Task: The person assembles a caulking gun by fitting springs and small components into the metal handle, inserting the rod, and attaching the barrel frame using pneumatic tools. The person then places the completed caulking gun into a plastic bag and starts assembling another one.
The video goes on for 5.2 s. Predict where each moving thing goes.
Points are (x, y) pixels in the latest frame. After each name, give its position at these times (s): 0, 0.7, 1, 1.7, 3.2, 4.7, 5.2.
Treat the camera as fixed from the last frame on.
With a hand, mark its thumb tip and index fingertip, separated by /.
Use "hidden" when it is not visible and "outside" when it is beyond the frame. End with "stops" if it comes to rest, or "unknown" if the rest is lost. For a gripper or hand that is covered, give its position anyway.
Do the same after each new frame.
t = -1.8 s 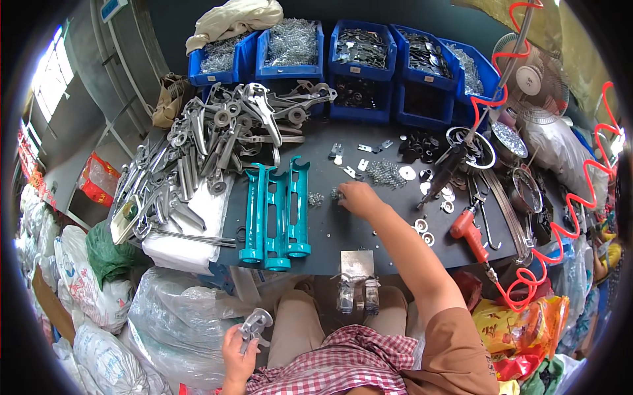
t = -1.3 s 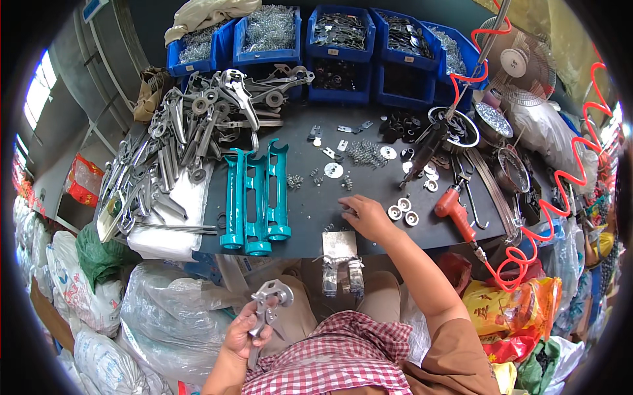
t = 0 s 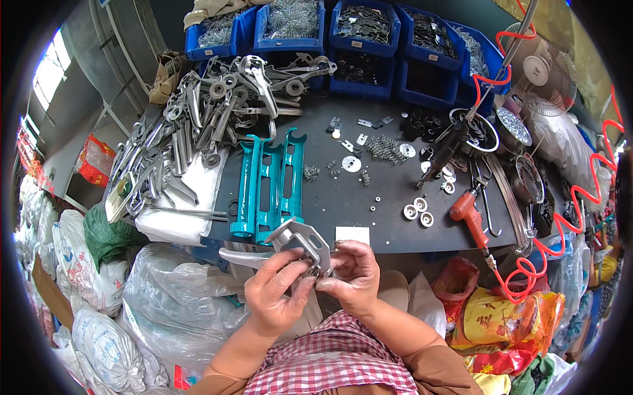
silver metal caulking gun handle: (297, 247) (264, 266) (258, 259) (272, 273) (322, 280) (322, 291) (298, 286)
flat silver release plate: (362, 139) (362, 139) (362, 139) (356, 136) (341, 323) hidden hidden
small steel spring: (327, 271) (260, 295) (246, 268) hidden hidden hidden hidden
left hand: (313, 277)/(304, 262) (255, 294)/(269, 284) (245, 274)/(266, 271) (259, 288)/(280, 281) (331, 313)/(325, 295) (317, 302)/(320, 282) (288, 304)/(295, 284)
right hand: (318, 286)/(338, 242) (370, 162)/(370, 153) (362, 157)/(363, 153) (362, 149)/(361, 148) (341, 319)/(342, 308) (332, 304)/(321, 291) (372, 274)/(366, 266)

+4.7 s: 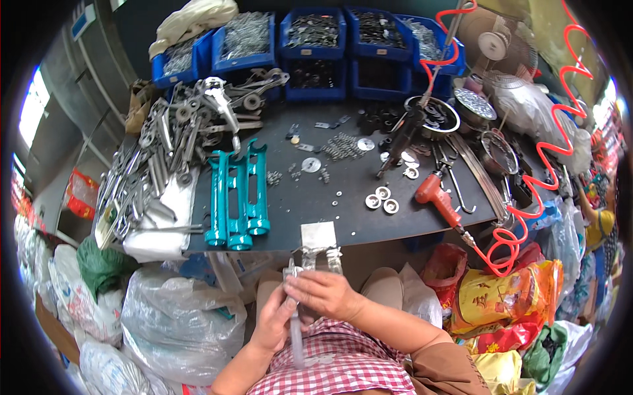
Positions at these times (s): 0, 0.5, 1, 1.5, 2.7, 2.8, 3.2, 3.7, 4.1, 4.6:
silver metal caulking gun handle: (293, 286) (271, 285) (300, 255) (325, 234) (309, 245) (303, 254) hidden hidden hidden hidden
white woven sack: (420, 296) (420, 296) (420, 296) (437, 314) (446, 279) (441, 278) (433, 292) (427, 308) (422, 317) (418, 327)
left hand: (289, 298)/(293, 280) (262, 301)/(269, 284) (303, 291)/(295, 259) (320, 254)/(321, 230) (314, 276)/(306, 249) (313, 283)/(311, 259) (296, 293)/(293, 278) (294, 284)/(289, 270) (291, 282)/(285, 267) (296, 296)/(287, 277)
right hand: (305, 298)/(290, 286) (344, 267)/(336, 260) (397, 346)/(395, 348) (424, 339)/(423, 342) (423, 263)/(415, 252) (414, 256)/(405, 246) (400, 269)/(392, 262) (394, 287)/(386, 282) (384, 302)/(377, 298) (384, 316)/(377, 315)

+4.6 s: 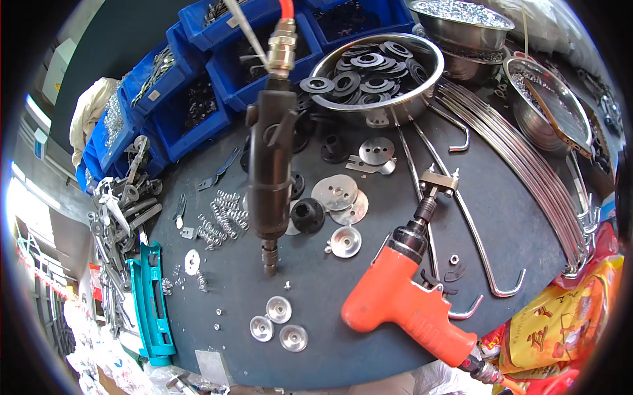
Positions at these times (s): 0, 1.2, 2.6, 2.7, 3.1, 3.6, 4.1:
white woven sack: (450, 381) outside stops
small dark metal push plate: hidden hidden hidden hidden (219, 326) (225, 350) (195, 390)
left hand: outside/(215, 389) outside outside outside outside outside outside
right hand: (414, 362)/(405, 361) (177, 298)/(184, 276) (216, 326)/(216, 316) (215, 325)/(214, 314) (222, 335)/(222, 322) (226, 356)/(227, 344) outside/(193, 386)

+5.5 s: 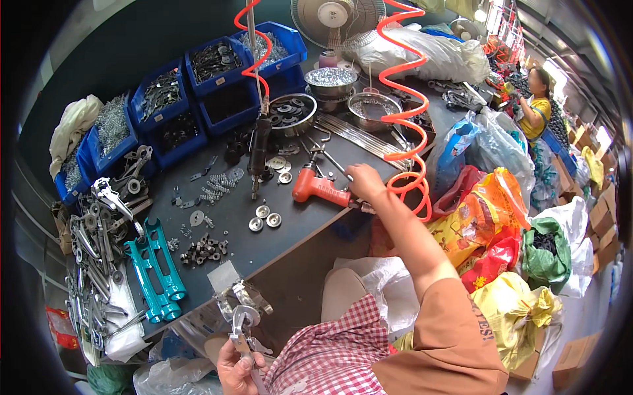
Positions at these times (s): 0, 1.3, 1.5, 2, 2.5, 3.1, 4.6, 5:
silver metal caulking gun handle: (241, 331) (164, 335) (176, 336) (171, 334) (182, 329) (182, 331) (183, 331) (190, 331)
hooked steel rod: (336, 165) (263, 334) (267, 336) (275, 326) (257, 326) (242, 330) (228, 344) (233, 351)
large steel coil spring: hidden hidden hidden hidden hidden hidden (223, 192) (155, 312)
left hand: (249, 360)/(236, 332) (205, 346)/(175, 333) (214, 348)/(185, 335) (214, 350)/(181, 330) (223, 346)/(191, 326) (230, 347)/(197, 327) (216, 354)/(203, 335) (220, 352)/(217, 336)
right hand: (347, 183)/(344, 175) (287, 338)/(271, 329) (280, 340)/(266, 330) (268, 332)/(257, 320) (269, 331)/(262, 322) (250, 335)/(245, 329) (230, 202)/(234, 192) (180, 314)/(162, 296)

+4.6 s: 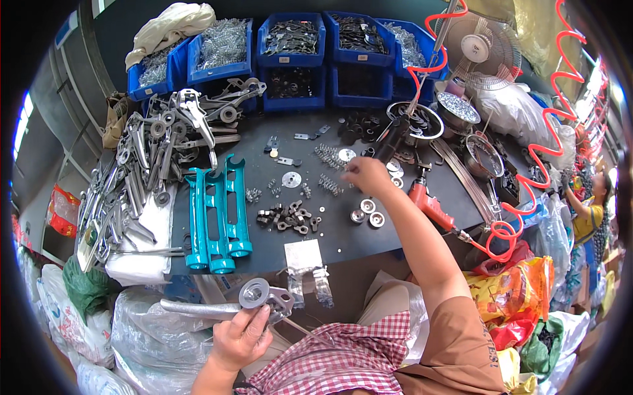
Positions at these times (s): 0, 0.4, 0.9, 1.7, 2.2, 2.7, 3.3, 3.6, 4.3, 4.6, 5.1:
silver metal caulking gun handle: (252, 302) (280, 314) (288, 327) (309, 295) stops
teal barrel frame: (197, 219) (197, 219) (197, 219) (197, 219) (197, 219) (197, 219) (196, 214) (178, 211) (184, 309) (187, 310) (203, 311)
hooked steel rod: (302, 331) (312, 340) (313, 344) hidden hidden hidden hidden hidden hidden hidden hidden
large steel coil spring: (348, 170) (276, 294) (292, 313) (308, 282) (306, 284) (309, 290) stops
left hand: (263, 329)/(267, 310) (279, 334)/(293, 320) (284, 341)/(299, 328) (323, 330)/(319, 329) (323, 328)/(318, 328) (270, 332)/(272, 328) (199, 220)/(198, 226) (168, 222)/(171, 219) (176, 313)/(189, 310) (181, 313)/(199, 310) (198, 313)/(213, 311)
right hand: (341, 181)/(347, 172) (281, 293)/(266, 265) (325, 323)/(320, 309) (319, 301)/(321, 298) (320, 313)/(318, 303) (384, 174)/(387, 165) (393, 183)/(393, 172) (395, 173)/(397, 165) (415, 130)/(418, 125) (426, 125)/(428, 121) (364, 228)/(359, 219)

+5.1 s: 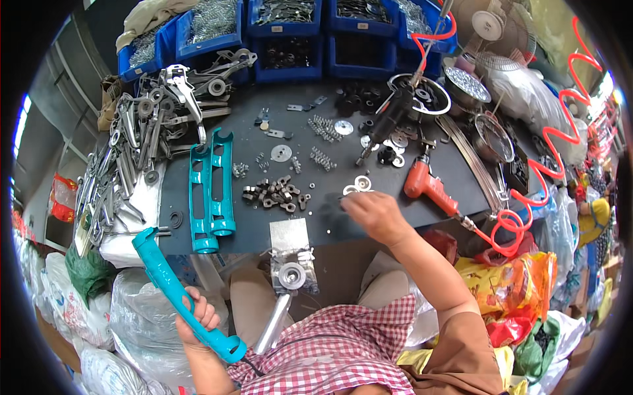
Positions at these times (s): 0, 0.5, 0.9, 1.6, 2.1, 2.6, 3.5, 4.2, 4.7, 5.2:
teal barrel frame: (183, 296) (198, 309) (194, 299) (228, 269) (225, 271) (239, 265) (245, 244) (247, 256) (240, 260) (250, 253)
orange pneumatic driver: (425, 185) (425, 185) (425, 185) (425, 185) (425, 185) (425, 185) (425, 185) (423, 182) (467, 209) (343, 269)
black ring washer: (346, 201) (312, 273) (291, 277) hidden hidden hidden hidden hidden hidden hidden
black ring washer: (346, 205) (330, 209) stops
black round threaded cap: (387, 155) (387, 155) (387, 155) (387, 155) (386, 156) (355, 202) hidden (289, 276) stops
left hand: (179, 297)/(194, 296) (203, 308)/(217, 304) (203, 296)/(220, 295) (266, 255)/(284, 241) (295, 296)/(270, 258) (294, 295)/(282, 262) (294, 294)/(284, 266) (299, 296)/(277, 261) (292, 291)/(270, 256) (291, 290)/(274, 255)
right hand: (356, 209)/(351, 199) (321, 277)/(321, 264) (300, 287)/(302, 261) (288, 295)/(296, 257) (382, 176)/(384, 165) (361, 214)/(352, 191) (308, 295)/(291, 282) (428, 200)/(436, 178) (457, 233)/(454, 222) (368, 298)/(367, 265)

